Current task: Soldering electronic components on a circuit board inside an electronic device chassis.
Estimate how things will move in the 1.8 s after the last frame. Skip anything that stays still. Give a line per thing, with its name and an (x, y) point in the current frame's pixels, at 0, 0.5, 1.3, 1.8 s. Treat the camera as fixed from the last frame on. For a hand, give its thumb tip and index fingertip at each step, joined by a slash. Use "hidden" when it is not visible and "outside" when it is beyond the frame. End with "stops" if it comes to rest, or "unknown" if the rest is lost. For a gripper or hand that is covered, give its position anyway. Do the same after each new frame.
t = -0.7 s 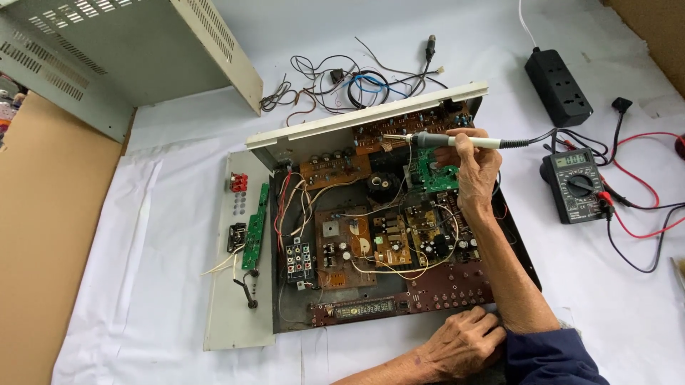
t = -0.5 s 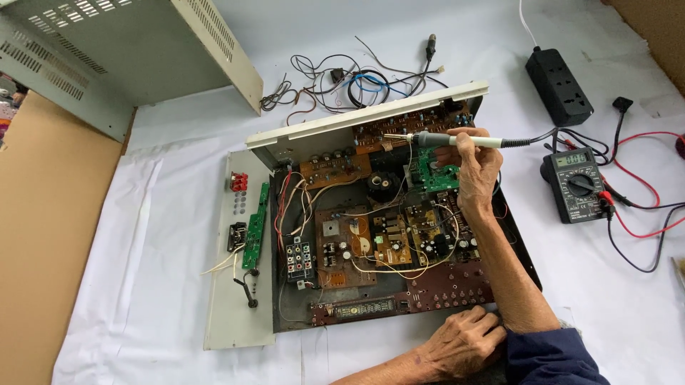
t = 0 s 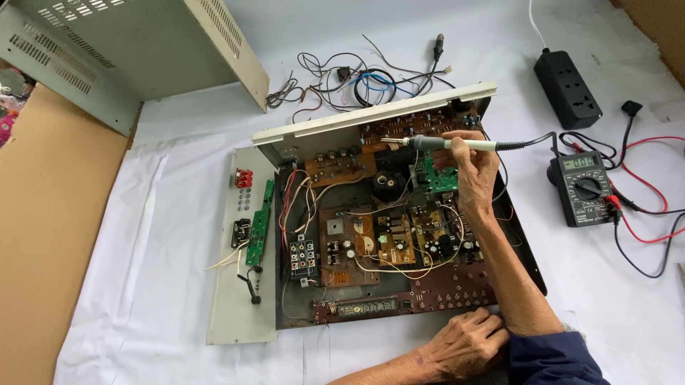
gray and white soldering iron: (447, 143) (439, 145) (448, 143) (521, 130)
right hand: (454, 140)/(444, 138) (446, 141)/(436, 140) (463, 138)/(453, 135) (530, 120)/(524, 122)

